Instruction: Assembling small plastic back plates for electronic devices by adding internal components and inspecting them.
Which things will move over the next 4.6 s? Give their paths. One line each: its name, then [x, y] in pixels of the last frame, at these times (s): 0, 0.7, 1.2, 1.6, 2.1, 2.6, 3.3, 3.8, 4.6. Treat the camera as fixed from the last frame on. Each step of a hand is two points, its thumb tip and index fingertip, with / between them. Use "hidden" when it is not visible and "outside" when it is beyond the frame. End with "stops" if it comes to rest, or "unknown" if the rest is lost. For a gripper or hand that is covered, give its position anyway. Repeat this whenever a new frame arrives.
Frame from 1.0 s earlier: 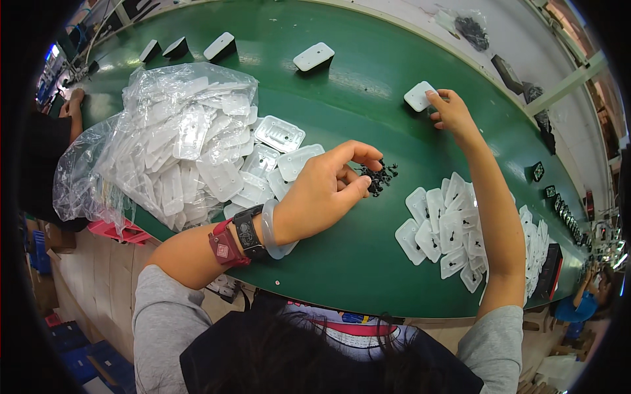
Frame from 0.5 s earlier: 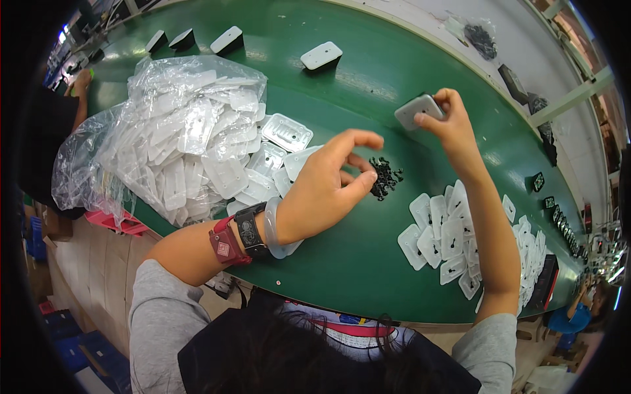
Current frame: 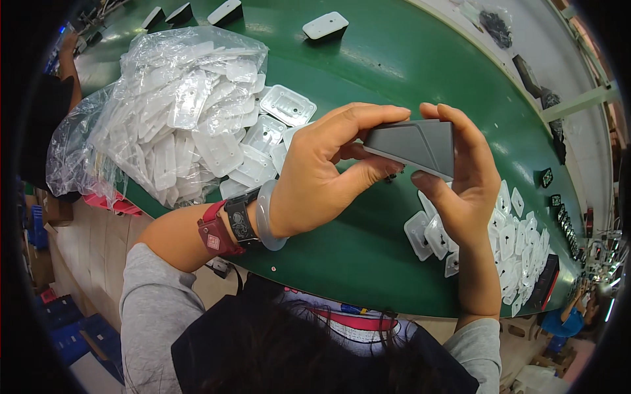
black wedge-shaped device housing with circuit board: [416, 146] [398, 158] [392, 178] [403, 157] [420, 86] [419, 84] [415, 81] [389, 140] [396, 137]
white plastic back plate with black insert: [406, 164] [398, 152] [394, 155] [408, 134] [418, 74] [418, 72] [416, 70] [392, 136] [498, 105]
left hand: [389, 172]/[400, 114] [390, 157]/[386, 135] [372, 123]/[380, 142] [360, 105]/[376, 130] [365, 118]/[381, 135] [369, 123]/[382, 135] [372, 132]/[379, 125] [397, 153]/[388, 95] [403, 181]/[404, 110]
right hand: [410, 178]/[437, 108] [412, 165]/[407, 135] [429, 150]/[394, 162] [449, 133]/[410, 142] [434, 67]/[426, 76] [437, 68]/[431, 71] [421, 90]/[416, 57] [399, 175]/[405, 122] [510, 136]/[467, 95]

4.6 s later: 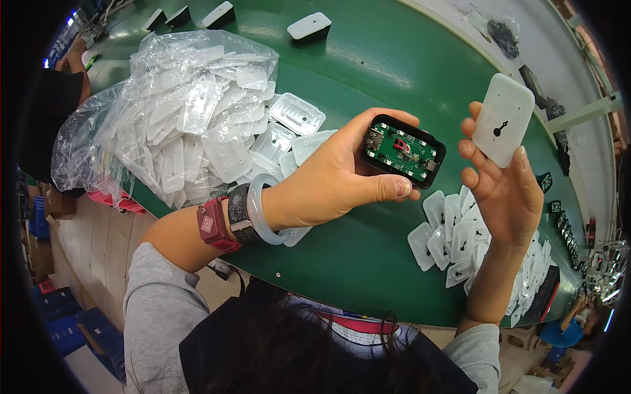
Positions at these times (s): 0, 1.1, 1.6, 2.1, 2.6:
black wedge-shaped device housing with circuit board: [402, 151] [394, 156] [390, 153] [393, 163] [392, 160]
white plastic back plate with black insert: [503, 120] [493, 129] [421, 148] [397, 161] [395, 163]
left hand: [408, 194]/[410, 123] [393, 142]/[402, 136] [374, 113]/[408, 132] [396, 180]/[407, 136] [398, 181]/[409, 133]
right hand: [513, 151]/[472, 109] [516, 157]/[451, 114] [423, 188]/[434, 130] [411, 194]/[412, 142] [411, 191]/[412, 140]

